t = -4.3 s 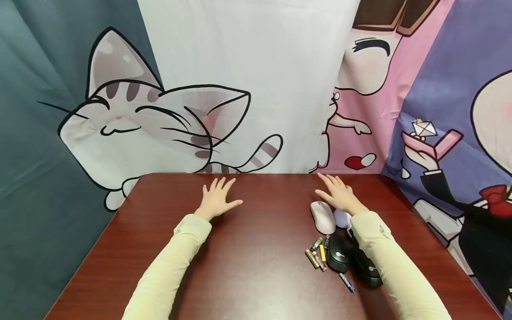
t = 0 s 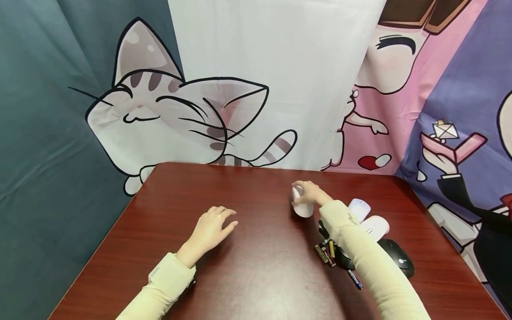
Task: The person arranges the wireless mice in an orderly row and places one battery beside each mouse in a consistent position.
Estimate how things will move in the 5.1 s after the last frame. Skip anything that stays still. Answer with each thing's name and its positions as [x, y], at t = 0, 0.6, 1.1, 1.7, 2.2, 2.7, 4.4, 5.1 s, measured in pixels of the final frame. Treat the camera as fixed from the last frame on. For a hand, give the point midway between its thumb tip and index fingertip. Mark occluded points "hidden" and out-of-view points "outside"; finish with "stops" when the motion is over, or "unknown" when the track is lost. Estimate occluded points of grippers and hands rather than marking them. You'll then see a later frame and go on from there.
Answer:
white wireless mouse: [302, 201] [257, 194] [241, 198] [236, 203] stops
left hand: [235, 220] [231, 220] [228, 220] [225, 222] [230, 220] [240, 212] [246, 200] [246, 200]
right hand: [292, 195] [248, 185] [232, 192] [228, 200] [231, 190] [252, 186] [357, 199] [345, 213]

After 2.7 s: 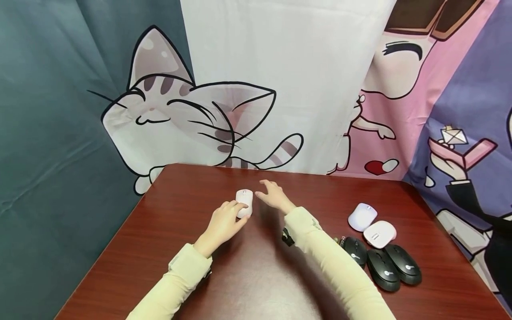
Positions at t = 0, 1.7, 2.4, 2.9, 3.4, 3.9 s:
left hand: [246, 213] [252, 201] stops
right hand: [258, 187] [363, 203] [351, 216] [347, 238] [357, 207] [356, 215]

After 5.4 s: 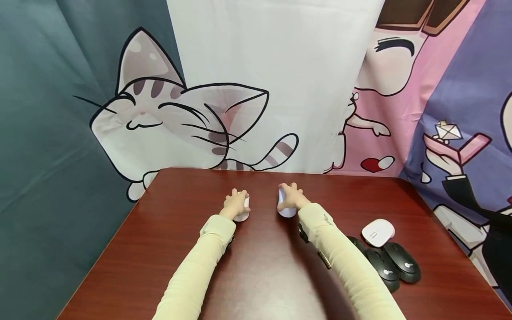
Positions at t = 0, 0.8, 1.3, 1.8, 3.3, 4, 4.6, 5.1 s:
left hand: [248, 205] [247, 206] [247, 205] [248, 205] [250, 203] [269, 202] [274, 205] [273, 207]

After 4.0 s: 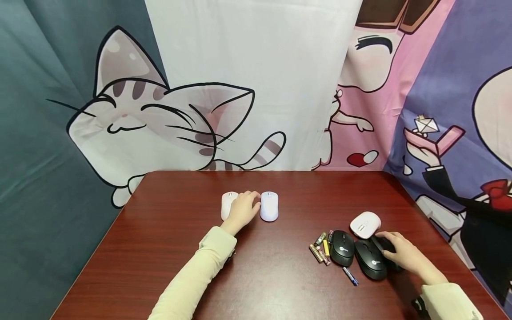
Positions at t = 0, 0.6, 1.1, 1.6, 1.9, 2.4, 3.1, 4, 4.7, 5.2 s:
black wireless mouse: [388, 253] [389, 254] [389, 254] [389, 246] [375, 230] [342, 205] [305, 204] [299, 204] stops
left hand: [259, 201] [264, 204] [262, 206] [261, 208] [263, 208] [267, 209] [275, 202] stops
right hand: [381, 246] [385, 251] [383, 251] [384, 244] [368, 228] [336, 200] [300, 199] [295, 201] [294, 199] [301, 191]

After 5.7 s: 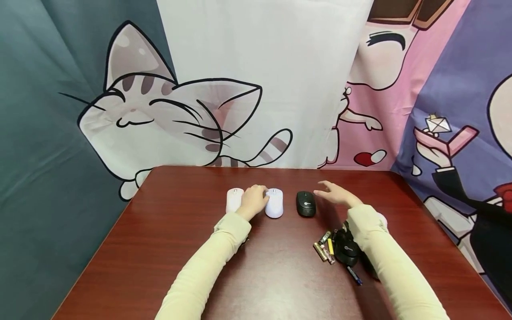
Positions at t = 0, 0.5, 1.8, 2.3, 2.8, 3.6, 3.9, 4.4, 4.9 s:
pale pink wireless mouse: [382, 220] [382, 220] [367, 222] [366, 217] [363, 210] [309, 196] [286, 199] [252, 220] [232, 239]
left hand: [267, 194] [244, 193] [236, 201] stops
right hand: [317, 188] [348, 197] [366, 223] [360, 217] [355, 205] [304, 185] [278, 188] [243, 212] [223, 228]

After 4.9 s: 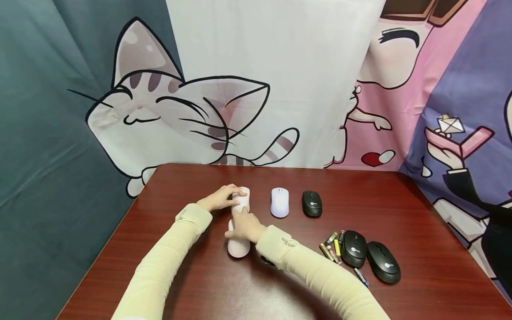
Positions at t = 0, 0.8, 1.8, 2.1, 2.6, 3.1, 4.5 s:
left hand: [241, 200] [241, 200] [242, 199] [242, 199] [237, 208] [235, 227] [234, 246]
right hand: [229, 227] [222, 236] [272, 207] [294, 204] [328, 207] [355, 225] [375, 265]

